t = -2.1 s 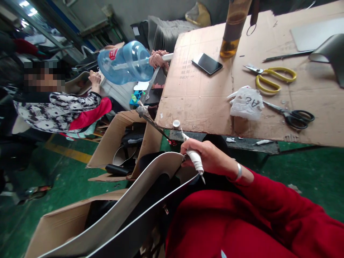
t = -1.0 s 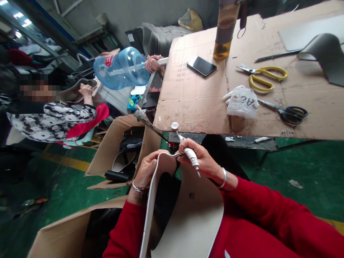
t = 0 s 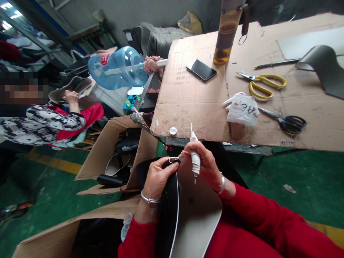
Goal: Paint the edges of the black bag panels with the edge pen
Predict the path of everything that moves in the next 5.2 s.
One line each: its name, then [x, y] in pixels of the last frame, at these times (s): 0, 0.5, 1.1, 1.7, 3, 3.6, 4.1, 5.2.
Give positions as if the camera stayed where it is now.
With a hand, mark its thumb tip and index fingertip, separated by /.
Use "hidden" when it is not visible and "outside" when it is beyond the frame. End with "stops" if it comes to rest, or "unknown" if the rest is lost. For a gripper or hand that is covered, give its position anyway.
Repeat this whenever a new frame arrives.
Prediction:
white edge pen: [195, 154] [202, 120] [193, 125] [203, 122] [204, 120] [195, 128] [200, 121] [199, 126]
black bag panel with beige lining: [185, 211] [185, 195] [184, 191] [185, 192] [187, 193] [182, 194] [183, 190] [187, 192]
left hand: [179, 163]/[179, 162] [176, 154]/[174, 153] [176, 149]/[175, 147] [179, 149]/[177, 148] [178, 151]/[176, 151] [175, 151]/[173, 153] [173, 147]/[171, 148] [174, 147]/[172, 148]
right hand: [185, 156]/[186, 152] [187, 124]/[187, 125] [183, 129]/[185, 130] [190, 127]/[190, 133] [192, 124]/[192, 129] [182, 133]/[183, 131] [187, 126]/[187, 128] [189, 137]/[187, 137]

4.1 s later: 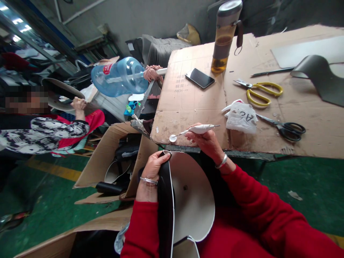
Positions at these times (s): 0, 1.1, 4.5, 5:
white edge pen: [200, 129] [199, 134] [160, 195] [135, 209]
black bag panel with beige lining: [184, 201] [188, 202] outside outside
right hand: [187, 134]/[187, 136] [188, 145]/[187, 145] [159, 204]/[148, 203] [131, 219]/[114, 223]

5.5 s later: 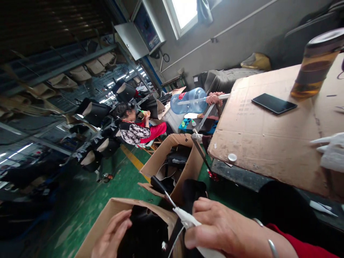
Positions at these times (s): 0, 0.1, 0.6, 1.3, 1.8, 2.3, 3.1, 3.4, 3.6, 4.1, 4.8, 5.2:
white edge pen: [195, 229] [198, 226] [203, 200] [214, 192] [256, 179] [272, 155] [264, 158] [275, 151] [279, 151] [273, 153] [284, 150] [264, 159]
black bag panel with beige lining: [182, 240] [183, 240] [200, 227] [206, 221] [220, 219] [227, 215] [228, 211] [230, 212] [233, 211] [236, 215] [237, 216] [233, 217]
right hand: [195, 250]/[187, 249] [193, 238]/[182, 236] [196, 210]/[187, 201] [207, 196]/[198, 189] [239, 175]/[233, 162] [256, 154]/[255, 153] [249, 158]/[248, 155] [257, 152]/[254, 156] [261, 154]/[257, 159] [258, 157]/[255, 164] [266, 151]/[262, 152] [249, 159]/[248, 156]

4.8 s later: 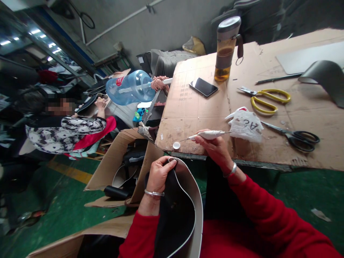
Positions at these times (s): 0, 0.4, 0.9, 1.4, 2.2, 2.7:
white edge pen: [209, 134] [198, 144] [203, 138] [203, 140] [216, 135] [215, 136]
black bag panel with beige lining: [180, 209] [177, 211] [178, 212] [179, 214] [180, 218] [173, 229]
left hand: [178, 162]/[175, 161] [176, 162]/[175, 160] [176, 161]/[175, 160] [178, 163]/[178, 161] [174, 167]/[172, 168] [165, 176]/[167, 174]
right hand: [196, 139]/[195, 139] [186, 148]/[187, 145] [191, 143]/[190, 145] [193, 148]/[192, 150] [201, 135]/[199, 131] [200, 137]/[198, 132]

